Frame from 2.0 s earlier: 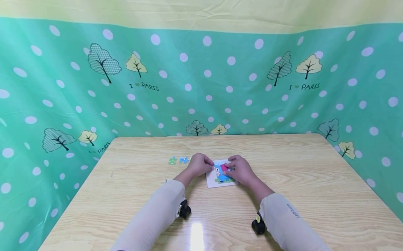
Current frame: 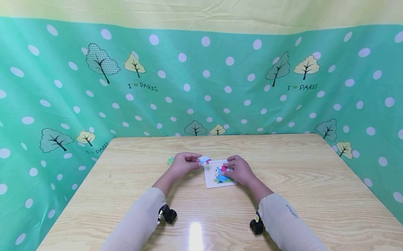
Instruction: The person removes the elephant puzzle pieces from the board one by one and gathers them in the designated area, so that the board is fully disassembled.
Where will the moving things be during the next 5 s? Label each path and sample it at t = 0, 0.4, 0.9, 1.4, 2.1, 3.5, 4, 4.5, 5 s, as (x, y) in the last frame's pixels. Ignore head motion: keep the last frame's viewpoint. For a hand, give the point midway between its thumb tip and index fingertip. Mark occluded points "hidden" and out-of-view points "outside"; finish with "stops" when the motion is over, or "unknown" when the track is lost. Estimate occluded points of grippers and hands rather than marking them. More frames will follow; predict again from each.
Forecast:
pale blue and magenta puzzle piece: (205, 160) (198, 158) (190, 160) (177, 158) (166, 163) (167, 170) hidden hidden hidden
left hand: (199, 162) (192, 161) (184, 161) (170, 159) (159, 164) (160, 168) (167, 168) (176, 166) (185, 165)

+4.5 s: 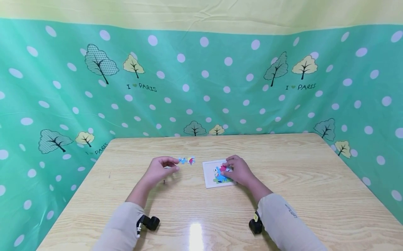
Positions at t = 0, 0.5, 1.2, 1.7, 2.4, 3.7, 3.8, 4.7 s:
left hand: (176, 166) (185, 165) (196, 165) (205, 164) (214, 169) (216, 174) stops

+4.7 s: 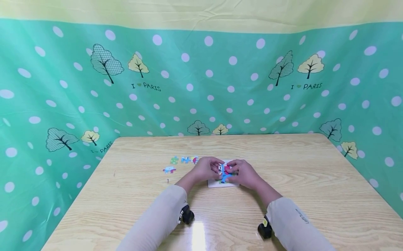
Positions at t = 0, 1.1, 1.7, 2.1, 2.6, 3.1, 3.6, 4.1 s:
elephant eye puzzle piece: (222, 169) (210, 170) (203, 169) (198, 170) (191, 171) (183, 170) stops
left hand: (221, 172) (210, 173) (203, 172) (197, 173) (189, 173) (180, 171) stops

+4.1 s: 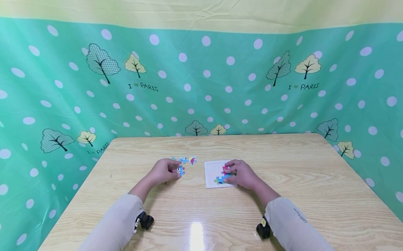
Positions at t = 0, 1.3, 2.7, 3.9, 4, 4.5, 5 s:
left hand: (178, 171) (195, 168) (222, 183) (218, 183) (218, 183) (218, 184) (216, 179)

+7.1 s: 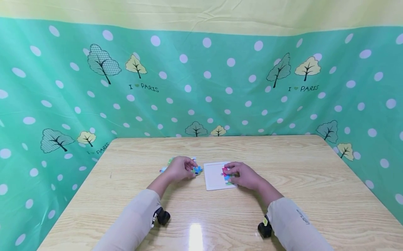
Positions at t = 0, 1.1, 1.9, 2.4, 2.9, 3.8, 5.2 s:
left hand: (193, 173) (190, 172) (198, 173) (202, 173) (209, 172) (219, 168) (223, 172)

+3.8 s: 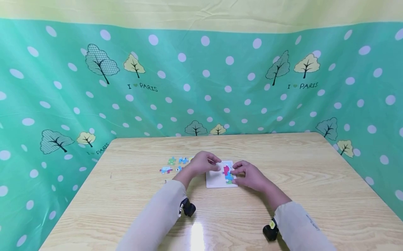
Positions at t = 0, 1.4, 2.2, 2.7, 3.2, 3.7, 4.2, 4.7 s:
pink and white puzzle piece: (227, 167) (227, 167) (227, 165) (222, 161) (217, 160) (213, 162) (208, 163) (202, 165)
left hand: (219, 167) (223, 171) (222, 168) (218, 165) (213, 164) (209, 166) (204, 167) (198, 169)

